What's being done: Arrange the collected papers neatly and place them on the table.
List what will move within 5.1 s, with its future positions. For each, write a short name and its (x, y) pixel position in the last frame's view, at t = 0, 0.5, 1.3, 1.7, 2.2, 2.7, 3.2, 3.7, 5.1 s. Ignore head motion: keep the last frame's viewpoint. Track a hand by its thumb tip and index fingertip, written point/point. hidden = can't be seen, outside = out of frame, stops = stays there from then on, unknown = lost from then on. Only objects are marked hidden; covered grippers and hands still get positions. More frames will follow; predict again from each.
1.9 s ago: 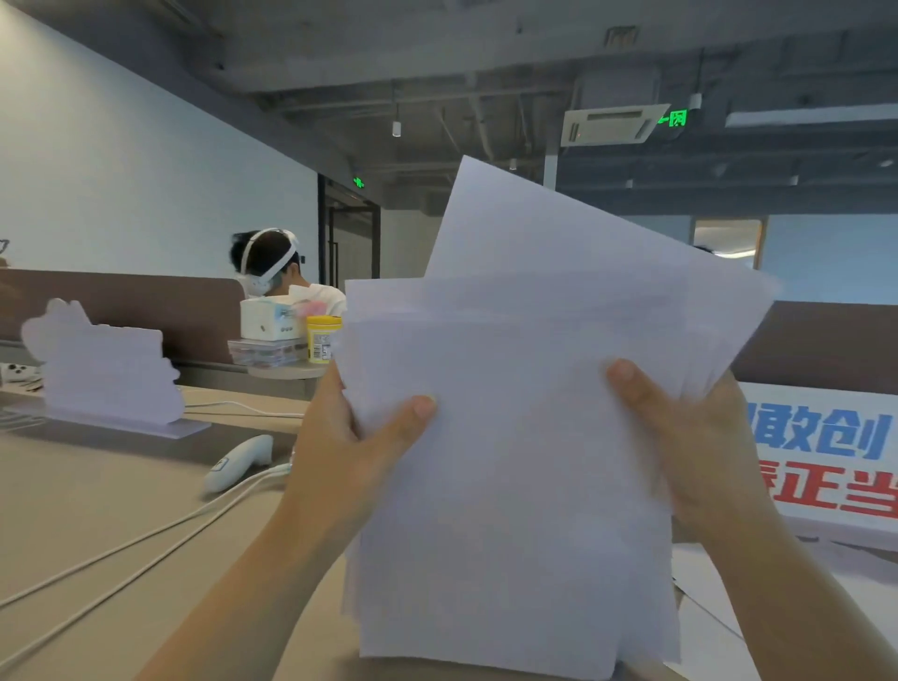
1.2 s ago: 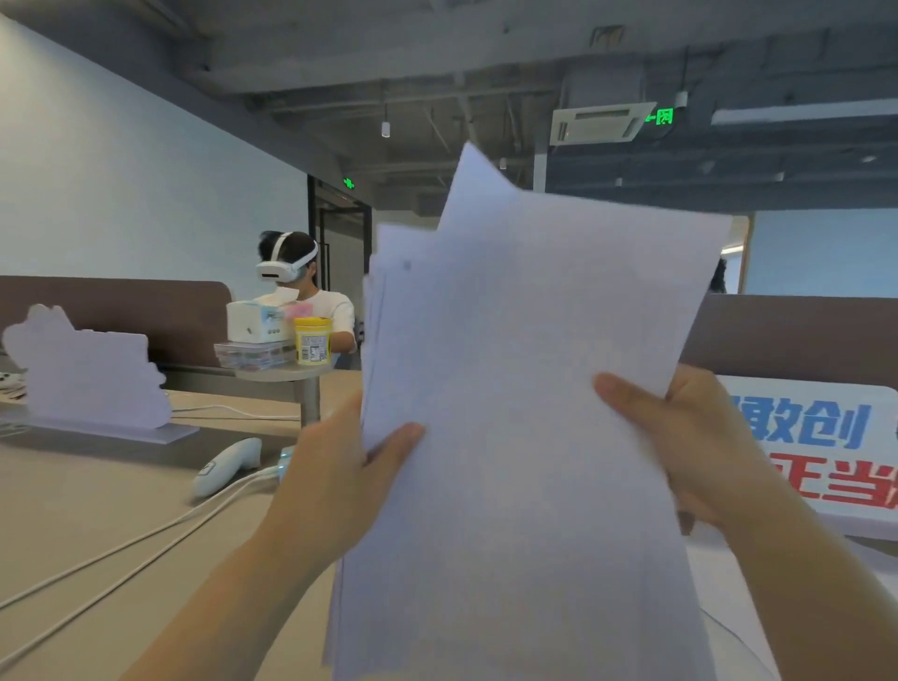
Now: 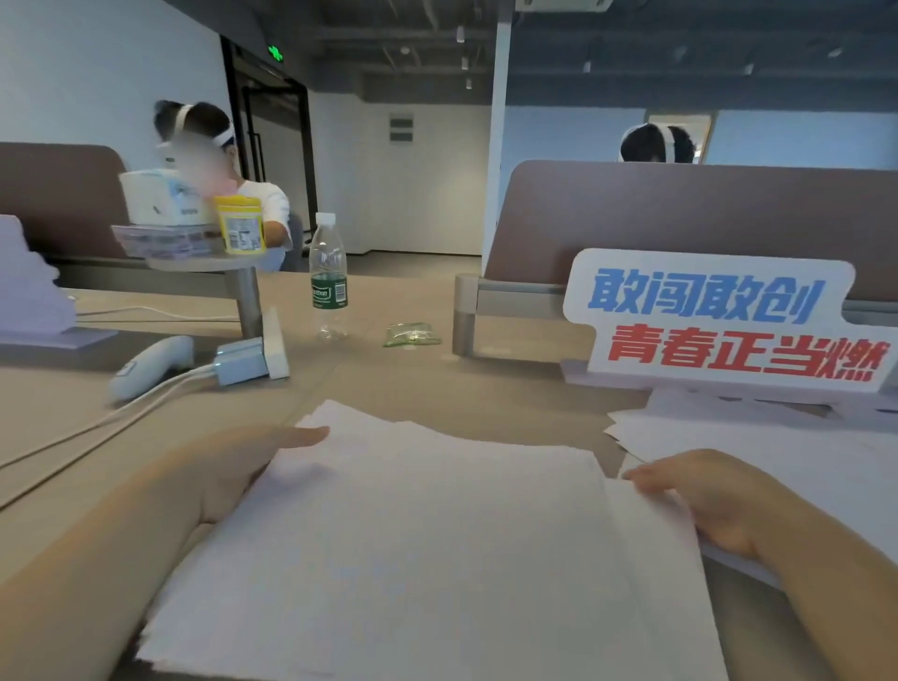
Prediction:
stack of white paper sheets: (442, 555) (471, 531) (491, 373) (496, 413) (499, 417) (507, 419) (509, 423) (510, 376) (495, 403)
right hand: (640, 488)/(626, 488) (631, 462)/(617, 470) (701, 330)/(675, 295) (649, 374)/(652, 328) (690, 340)/(668, 292) (711, 316)/(765, 225) (712, 317)/(721, 286) (702, 389)/(657, 306) (639, 415)/(619, 359)

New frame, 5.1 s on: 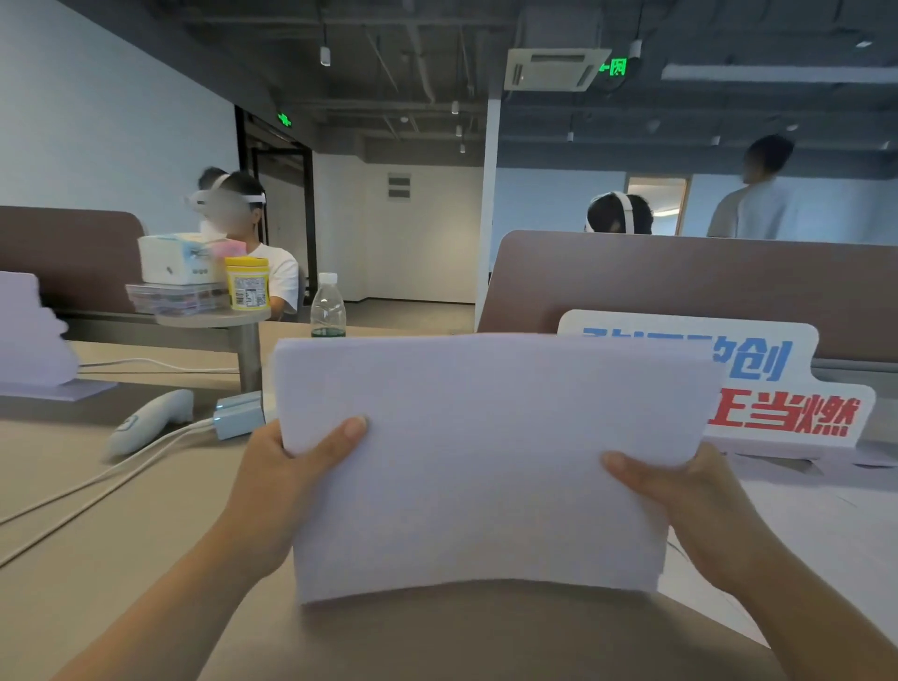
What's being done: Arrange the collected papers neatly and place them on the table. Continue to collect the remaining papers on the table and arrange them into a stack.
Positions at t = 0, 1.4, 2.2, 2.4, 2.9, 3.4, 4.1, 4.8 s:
stack of white paper sheets: (487, 461) (427, 530) (417, 516) (397, 525) stops
bundle of white paper sheets: hidden (718, 528) (718, 528) (718, 528) (718, 528) (702, 554) (703, 588) (676, 604)
left hand: (367, 445)/(368, 422) (356, 473)/(365, 489) (351, 483)/(358, 466) (338, 497)/(337, 488) (682, 537)/(628, 491) (716, 553)/(621, 494) (704, 478)/(639, 477) (697, 532)/(692, 529)
right hand: (616, 478)/(599, 422) (493, 468)/(478, 458) (476, 460)/(470, 465) (515, 475)/(502, 472) (860, 549)/outside (812, 559)/(815, 579) (856, 548)/(872, 536) (891, 516)/(874, 544)

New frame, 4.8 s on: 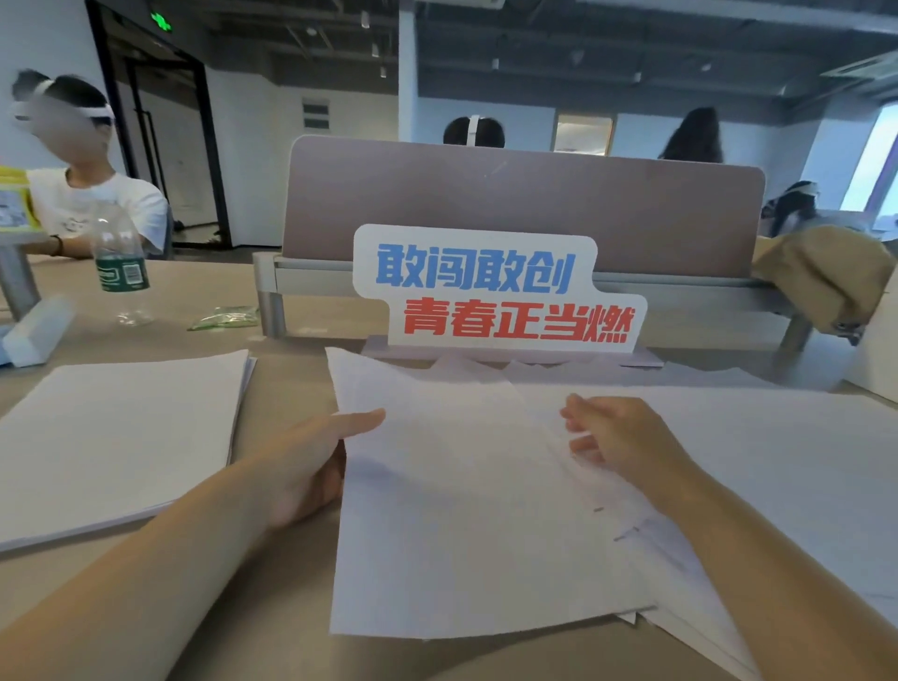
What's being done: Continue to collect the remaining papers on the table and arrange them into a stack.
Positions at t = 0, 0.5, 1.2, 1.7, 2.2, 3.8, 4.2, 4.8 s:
bundle of white paper sheets: (470, 498) (454, 504) (441, 500) (454, 496) (441, 504) hidden (456, 399) (469, 448)
left hand: (388, 422)/(401, 421) (384, 458)/(390, 442) (376, 462)/(373, 435) (379, 460)/(382, 435) (394, 466)/(375, 444) unknown
right hand: (569, 395)/(569, 423) (591, 397)/(590, 403) (625, 430)/(660, 424) (578, 431)/(611, 423) (555, 417)/(550, 445) (571, 437)/(561, 448) (664, 331)/(606, 341) (597, 429)/(577, 401)

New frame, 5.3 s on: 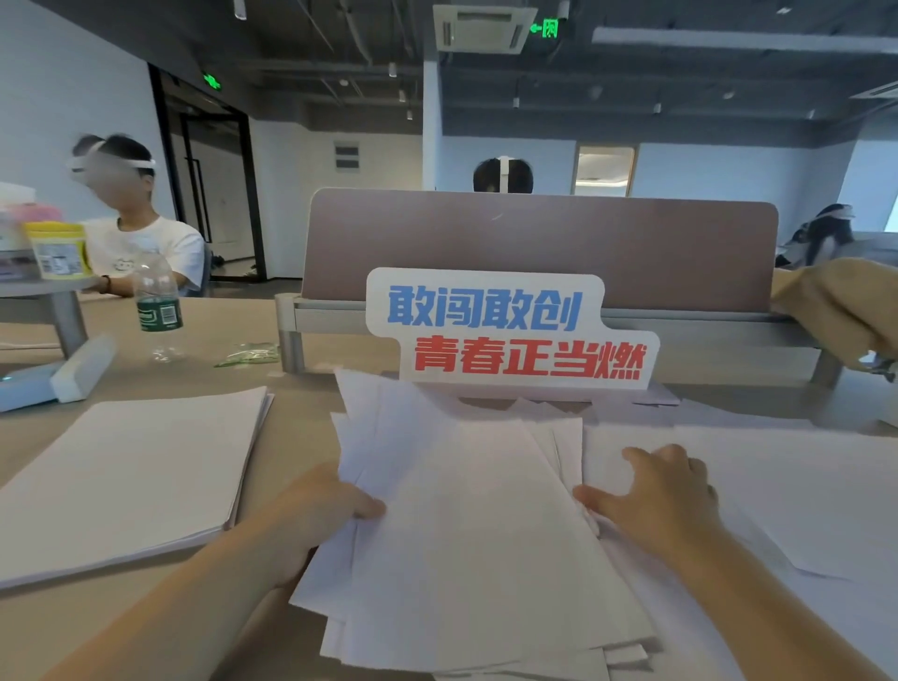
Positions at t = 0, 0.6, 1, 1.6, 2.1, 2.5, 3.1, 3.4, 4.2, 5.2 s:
bundle of white paper sheets: (470, 534) (500, 513) (529, 487) (546, 513) (524, 520) (542, 521) (500, 524) (471, 510) (467, 272) (465, 427)
left hand: (394, 513)/(389, 488) (399, 464)/(406, 479) (345, 429)/(355, 456) (289, 402)/(377, 446) (357, 501)/(397, 488) unknown
right hand: (573, 483)/(626, 452) (589, 474)/(590, 463) (642, 475)/(628, 461) (650, 495)/(641, 483) (638, 496)/(627, 478) (655, 499)/(644, 484) (605, 494)/(579, 483) (558, 468)/(546, 461) (543, 276)/(537, 264) (634, 227)/(626, 163)

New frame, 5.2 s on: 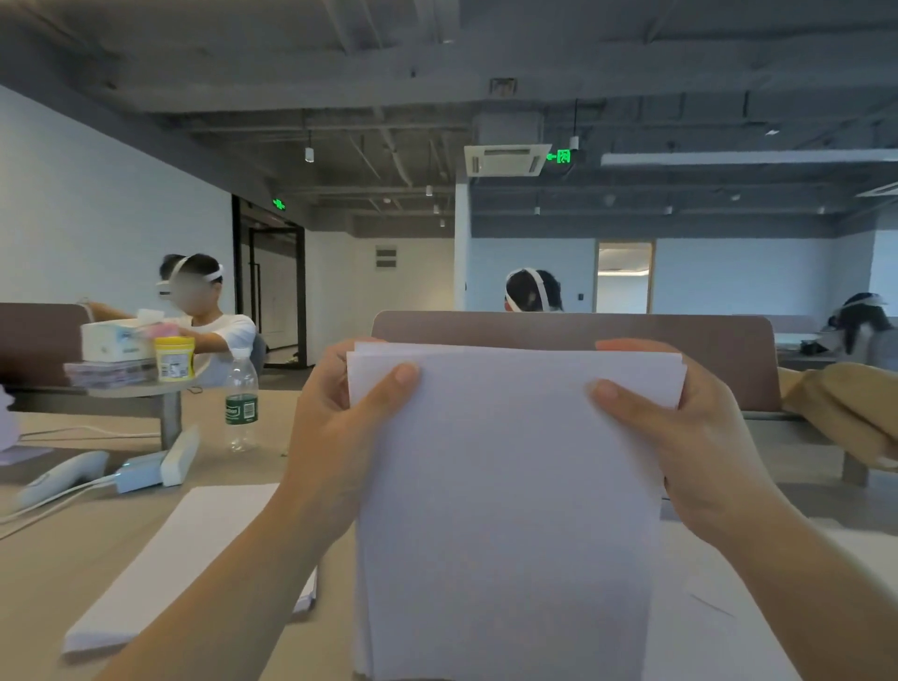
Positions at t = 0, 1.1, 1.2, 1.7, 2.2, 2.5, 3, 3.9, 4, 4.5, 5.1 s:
bundle of white paper sheets: (508, 513) (484, 470) (485, 474) (421, 460) (227, 548) (247, 547) stops
loose bunch of white paper sheets: (730, 611) (730, 611) (730, 611) (730, 611) (730, 611) (730, 611) (730, 611) (565, 616) (566, 619) (539, 613) (530, 598)
left hand: (422, 374)/(399, 352) (422, 515)/(428, 509) (422, 538)/(427, 528) (358, 503)/(354, 503) (156, 578)/(133, 565) (268, 530)/(260, 493) (546, 574)/(530, 543) (492, 550)/(481, 537) (485, 547)/(475, 544) (476, 569)/(433, 546) (491, 591)/(452, 532)
right hand: (600, 396)/(598, 351) (533, 520)/(532, 496) (526, 539)/(525, 519) (480, 497)/(480, 478) (292, 544)/(300, 536) (393, 521)/(396, 513) (683, 579)/(731, 582) (641, 553)/(667, 584) (650, 560)/(688, 578) (650, 548)/(666, 551) (657, 546)/(658, 548)

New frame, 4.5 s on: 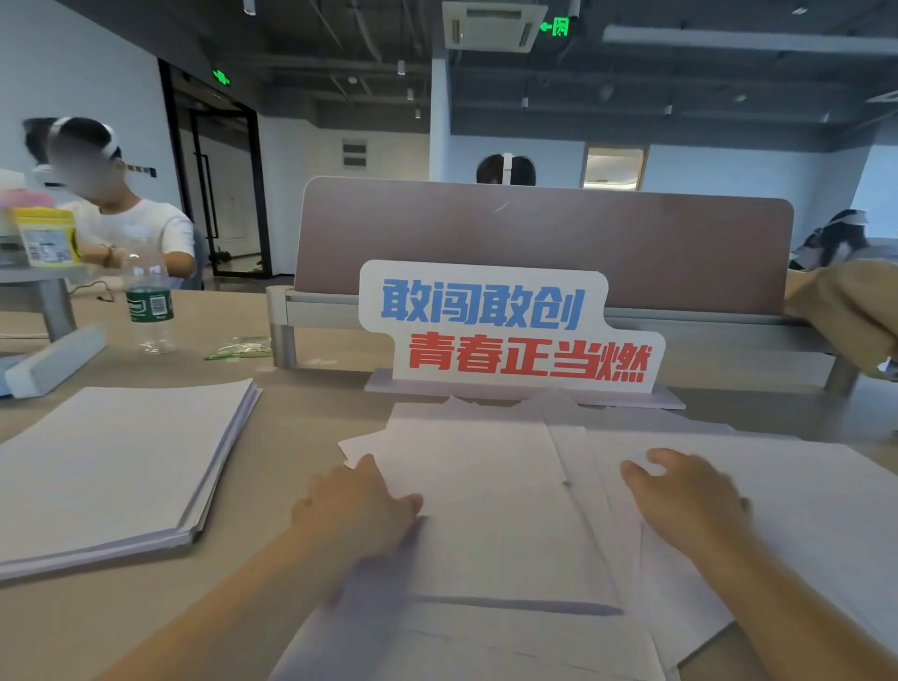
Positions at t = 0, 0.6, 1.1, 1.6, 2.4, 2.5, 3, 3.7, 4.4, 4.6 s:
loose bunch of white paper sheets: (491, 534) (480, 521) (517, 535) (525, 464) (521, 533) (520, 528) (469, 523) (500, 525) (363, 497) (173, 410)
left hand: (418, 488)/(368, 461) (432, 515)/(391, 446) (410, 468)/(389, 454) (447, 468)/(453, 495) (433, 508)/(432, 515) (426, 514)/(422, 515) (392, 483)/(389, 475) (421, 498)/(418, 501) (317, 410)/(324, 398) (167, 324)/(175, 314)
right hand: (628, 463)/(645, 464) (638, 462)/(638, 462) (593, 517)/(584, 509) (620, 439)/(605, 430) (625, 504)/(624, 509) (637, 500)/(649, 515) (618, 461)/(620, 475) (602, 481)/(591, 472) (593, 484)/(595, 470) (592, 486)/(596, 475)

